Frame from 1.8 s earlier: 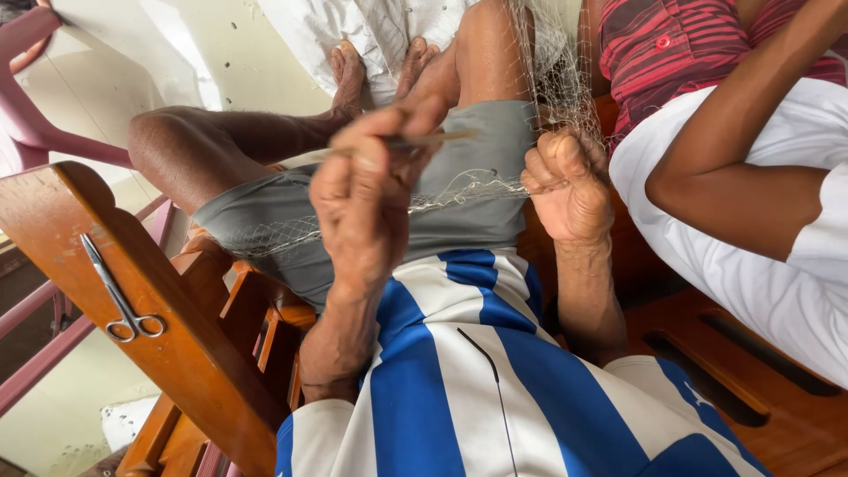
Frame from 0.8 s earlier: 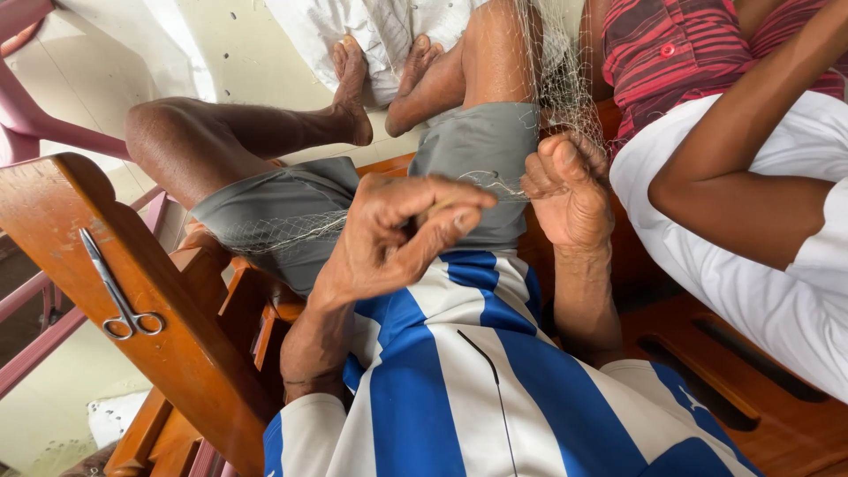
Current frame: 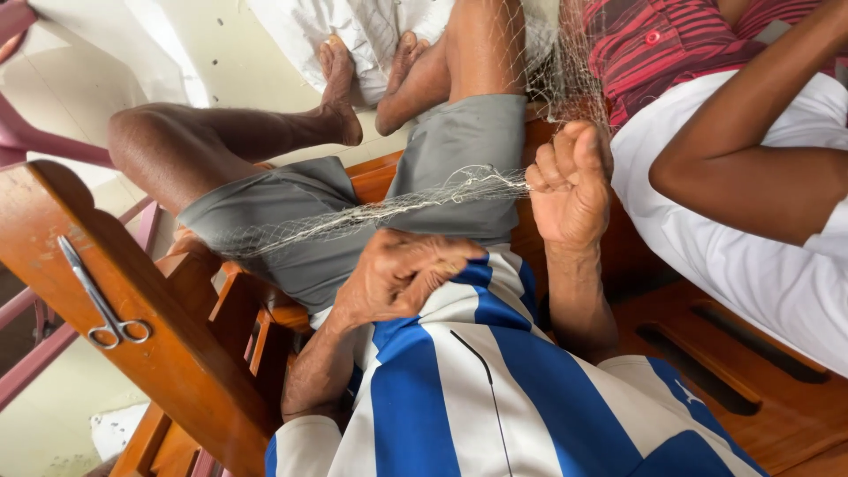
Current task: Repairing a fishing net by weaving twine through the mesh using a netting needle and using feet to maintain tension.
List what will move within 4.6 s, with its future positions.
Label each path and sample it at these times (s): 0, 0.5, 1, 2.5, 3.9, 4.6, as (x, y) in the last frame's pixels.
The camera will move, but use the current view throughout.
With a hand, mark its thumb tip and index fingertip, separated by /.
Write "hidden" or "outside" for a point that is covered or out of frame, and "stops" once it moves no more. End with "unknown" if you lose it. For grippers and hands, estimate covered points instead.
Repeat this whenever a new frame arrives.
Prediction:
wooden netting needle: (445, 268) (511, 165) (488, 137) (375, 163) (492, 231) (494, 225)
white fishing net: (504, 184) (535, 191) (525, 191) (474, 188) stops
left hand: (465, 263)/(489, 254) (541, 204)/(537, 183) (534, 174)/(539, 154) (399, 168)/(433, 127) (499, 217)/(523, 210) (503, 213)/(514, 203)
right hand: (590, 136)/(567, 127) (600, 151)/(568, 130) (583, 150)/(550, 132) (503, 184)/(499, 178) (519, 160)/(506, 159) (522, 166)/(505, 166)

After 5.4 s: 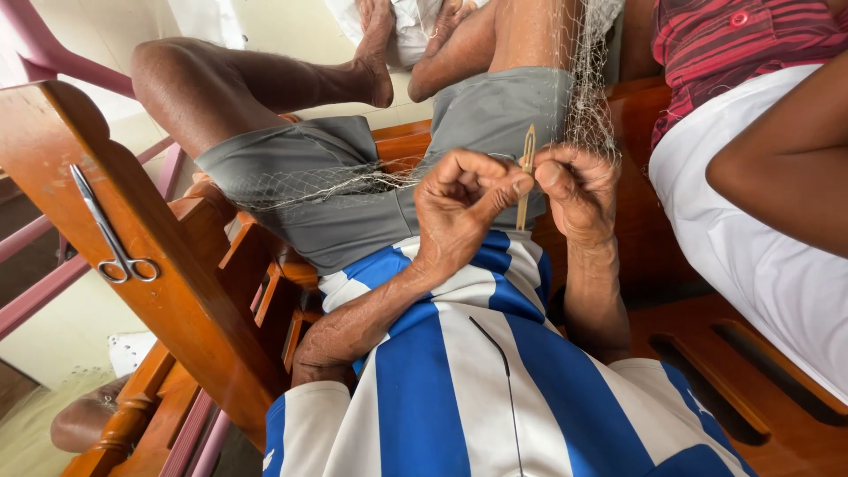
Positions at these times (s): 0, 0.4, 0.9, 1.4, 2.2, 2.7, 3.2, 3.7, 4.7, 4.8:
wooden netting needle: (525, 182) (541, 146) (380, 169) (485, 272) (503, 183) (514, 172) (516, 178) (529, 180) (525, 196) (532, 193)
white fishing net: (509, 158) (509, 161) (528, 178) (519, 174) (506, 163) (506, 157) (504, 158) (508, 160) (507, 170) (512, 166)
left hand: (529, 186)/(512, 165) (532, 148)/(539, 135) (380, 185)/(387, 179) (505, 283)/(527, 277) (493, 188)/(516, 193) (502, 179)/(522, 192) (511, 187)/(523, 180) (516, 191)/(522, 171) (512, 204)/(523, 195) (517, 199)/(530, 197)
right hand: (547, 166)/(537, 164) (568, 159)/(549, 155) (601, 153)/(574, 159) (522, 195)/(554, 168) (532, 222)/(546, 167) (533, 240)/(539, 171) (540, 249)/(534, 176) (563, 252)/(534, 186) (620, 255)/(532, 193) (635, 253)/(537, 190)

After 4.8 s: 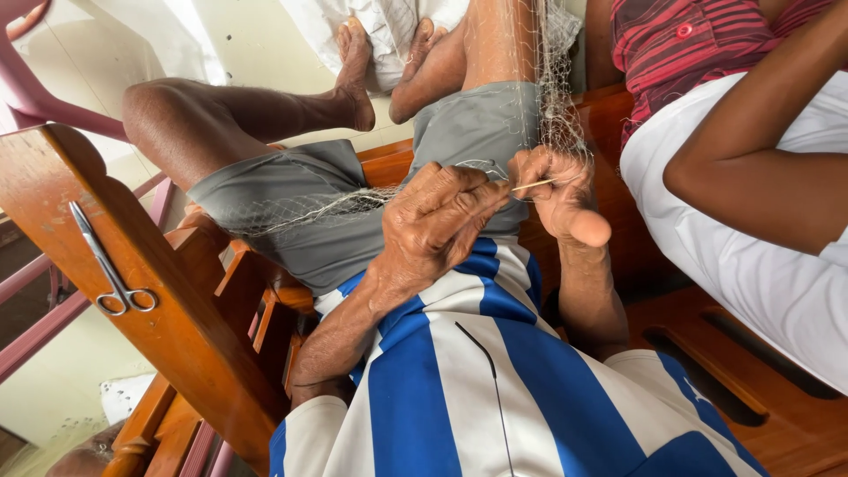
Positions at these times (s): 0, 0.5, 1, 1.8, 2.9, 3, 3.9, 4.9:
wooden netting needle: (511, 189) (536, 186) (503, 120) (400, 141) (437, 262) (449, 268) (386, 134) (403, 110)
white fishing net: (493, 170) (550, 129) (496, 178) (508, 170) (499, 177) (496, 177) (476, 186) (503, 190)
left hand: (499, 196)/(510, 193) (520, 185)/(536, 180) (490, 104)/(488, 105) (441, 170)/(424, 135) (469, 247)/(473, 251) (475, 255)/(482, 253) (413, 111)/(431, 106) (435, 80)/(454, 78)
right hand: (614, 240)/(519, 191) (644, 158)/(539, 185) (576, 168)/(546, 178) (608, 130)/(573, 143) (546, 166)/(525, 145) (542, 157)/(520, 144) (506, 177)/(501, 174) (567, 172)/(542, 154)

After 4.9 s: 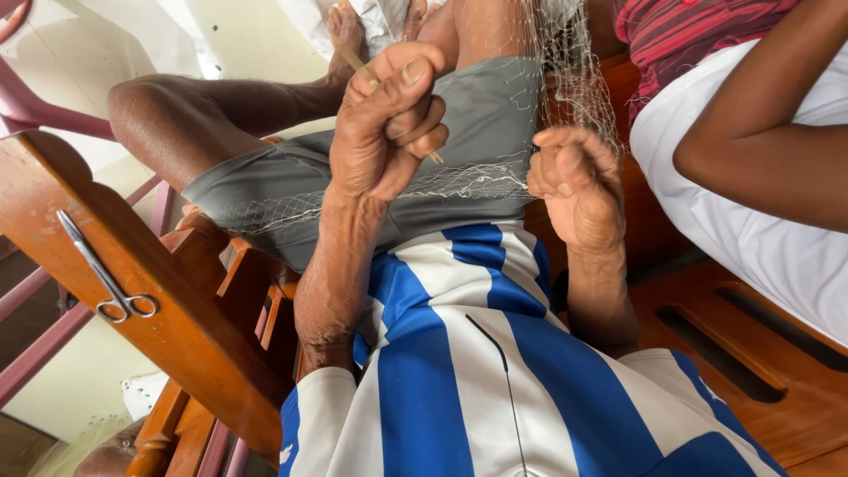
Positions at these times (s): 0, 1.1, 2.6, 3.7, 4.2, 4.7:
wooden netting needle: (388, 105) (389, 73) (378, 175) (503, 261) (465, 199) (499, 169)
white fishing net: (501, 180) (525, 165) (496, 168) (497, 167) (517, 174) (519, 182)
left hand: (420, 70)/(440, 67) (417, 51)/(432, 45) (453, 211)/(458, 197) (543, 271)/(556, 267) (458, 198)/(494, 147) (492, 165)/(493, 166)
right hand: (567, 160)/(540, 140) (611, 121)/(586, 116) (522, 156)/(525, 157) (507, 203)/(533, 154) (584, 154)/(562, 160) (574, 167)/(573, 198)

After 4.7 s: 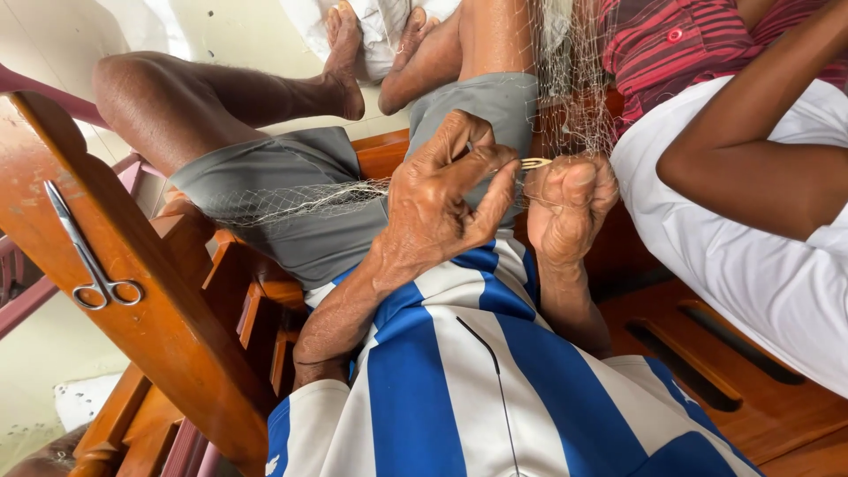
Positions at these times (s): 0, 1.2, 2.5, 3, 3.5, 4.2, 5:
wooden netting needle: (517, 164) (516, 171) hidden (458, 165) (469, 174) (403, 207) (340, 185)
white fishing net: (525, 183) (522, 184) (506, 177) (517, 183) (519, 181) (508, 175) (498, 181)
left hand: (511, 160)/(510, 161) (504, 158)/(506, 173) (441, 149)/(454, 138) (460, 163)/(472, 169) (480, 174)/(476, 171) (441, 227)/(440, 222) (402, 216)/(403, 213)
right hand: (581, 169)/(572, 202) (573, 167)/(554, 189) (568, 159)/(568, 176) (541, 166)/(551, 159) (571, 161)/(566, 157) (583, 157)/(571, 159) (535, 176)/(529, 167)

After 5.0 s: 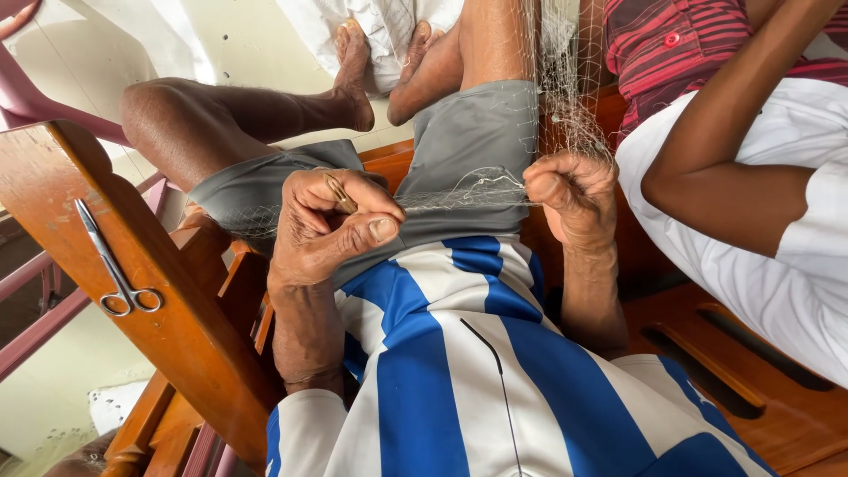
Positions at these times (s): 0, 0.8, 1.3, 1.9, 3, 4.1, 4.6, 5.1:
wooden netting needle: (342, 197) (393, 241) (427, 270) (421, 136) hidden (453, 172) (551, 238) (645, 301)
white fishing net: (501, 188) (516, 173) (494, 175) (499, 190) (503, 185) (518, 159) (514, 168) (515, 168)
left hand: (401, 225)/(402, 223) (502, 104)/(512, 97) (445, 280)/(455, 232) (421, 137)/(464, 94) (530, 115)/(535, 135) (454, 173)/(472, 144) (505, 254)/(520, 243) (649, 314)/(679, 327)
right hand: (537, 182)/(531, 173) (599, 134)/(573, 126) (531, 157)/(531, 139) (559, 166)/(558, 177) (564, 145)/(556, 148) (619, 110)/(593, 109) (569, 146)/(586, 120) (570, 164)/(622, 96)

